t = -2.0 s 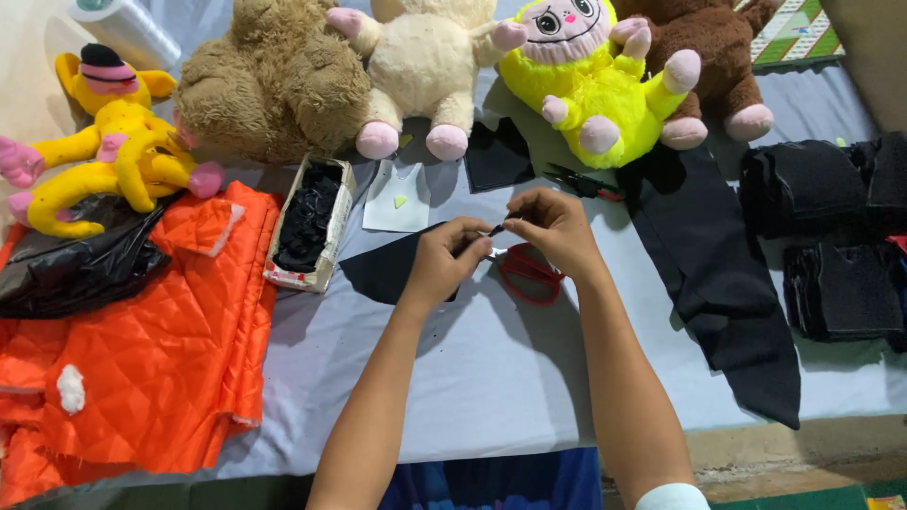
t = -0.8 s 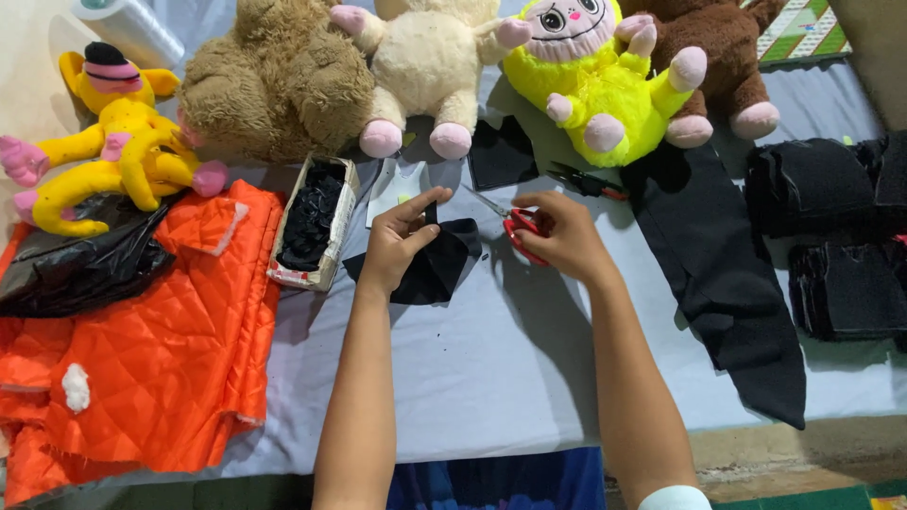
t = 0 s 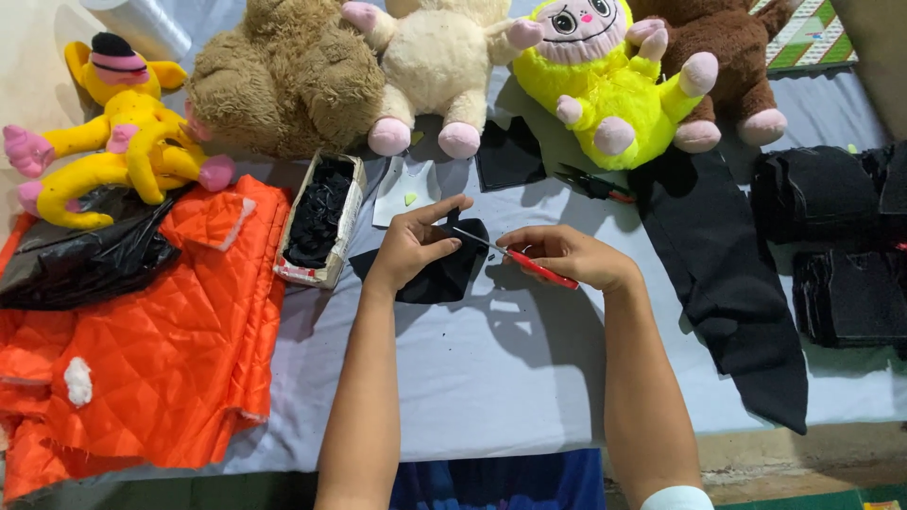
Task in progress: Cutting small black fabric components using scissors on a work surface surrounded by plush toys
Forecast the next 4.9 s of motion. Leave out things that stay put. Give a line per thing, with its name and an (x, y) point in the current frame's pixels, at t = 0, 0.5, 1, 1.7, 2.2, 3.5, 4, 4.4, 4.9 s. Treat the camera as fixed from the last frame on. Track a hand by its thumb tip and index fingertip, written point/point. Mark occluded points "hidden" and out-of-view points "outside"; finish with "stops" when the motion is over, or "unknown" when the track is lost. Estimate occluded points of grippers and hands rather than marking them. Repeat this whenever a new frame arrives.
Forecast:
red-handled scissors: (519, 259) (522, 266) (515, 264) (521, 225) (518, 217) (568, 228) stops
small black fabric strip: (453, 217) (462, 221) (464, 223) hidden hidden (460, 218) (485, 221) (481, 213) (480, 224)
fan-shaped black fabric piece: (441, 273) (447, 275) (448, 277) (444, 255) (466, 270) stops
left hand: (462, 244)/(464, 193) (470, 252)/(474, 199) (471, 259)/(474, 205) (440, 203)/(441, 181) (461, 217)/(478, 202) (462, 218)/(475, 210) (474, 221)/(488, 214) (454, 215)/(465, 204) (470, 218)/(478, 211)
right hand: (522, 265)/(496, 248) (506, 278)/(495, 262) (499, 275)/(491, 260) (520, 250)/(513, 240) (504, 248)/(497, 241) (554, 200)/(553, 197) (489, 223)/(484, 214) (506, 209)/(496, 201) (481, 233)/(476, 212)

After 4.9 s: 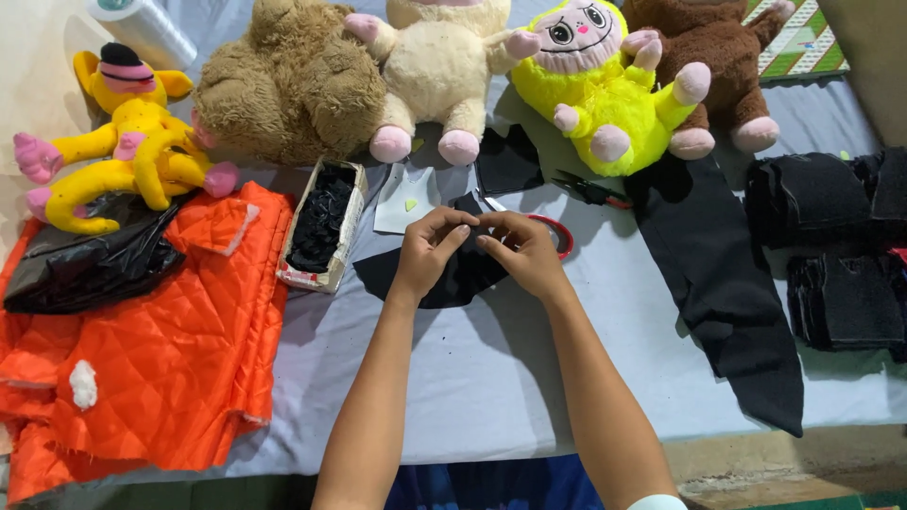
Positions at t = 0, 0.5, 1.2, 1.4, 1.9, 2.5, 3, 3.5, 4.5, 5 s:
small black fabric strip: (478, 229) (482, 212) (480, 219) (479, 220) (474, 220) (473, 224) (471, 217) (467, 219) (487, 239) (497, 245)
left hand: (468, 224)/(476, 217) (468, 221)/(468, 208) (476, 228)/(479, 219) (476, 221)/(478, 214) (473, 220)/(471, 211) (470, 220)/(473, 211) (470, 223)/(468, 214) (470, 223)/(452, 206) (486, 249)/(489, 233) (489, 259)/(501, 248)
right hand: (480, 239)/(474, 218) (502, 219)/(492, 213) (506, 215)/(490, 210) (492, 223)/(480, 225) (491, 221)/(467, 240) (490, 223)/(458, 236) (473, 228)/(459, 251) (479, 224)/(470, 231) (491, 230)/(490, 238) (500, 233)/(496, 240)

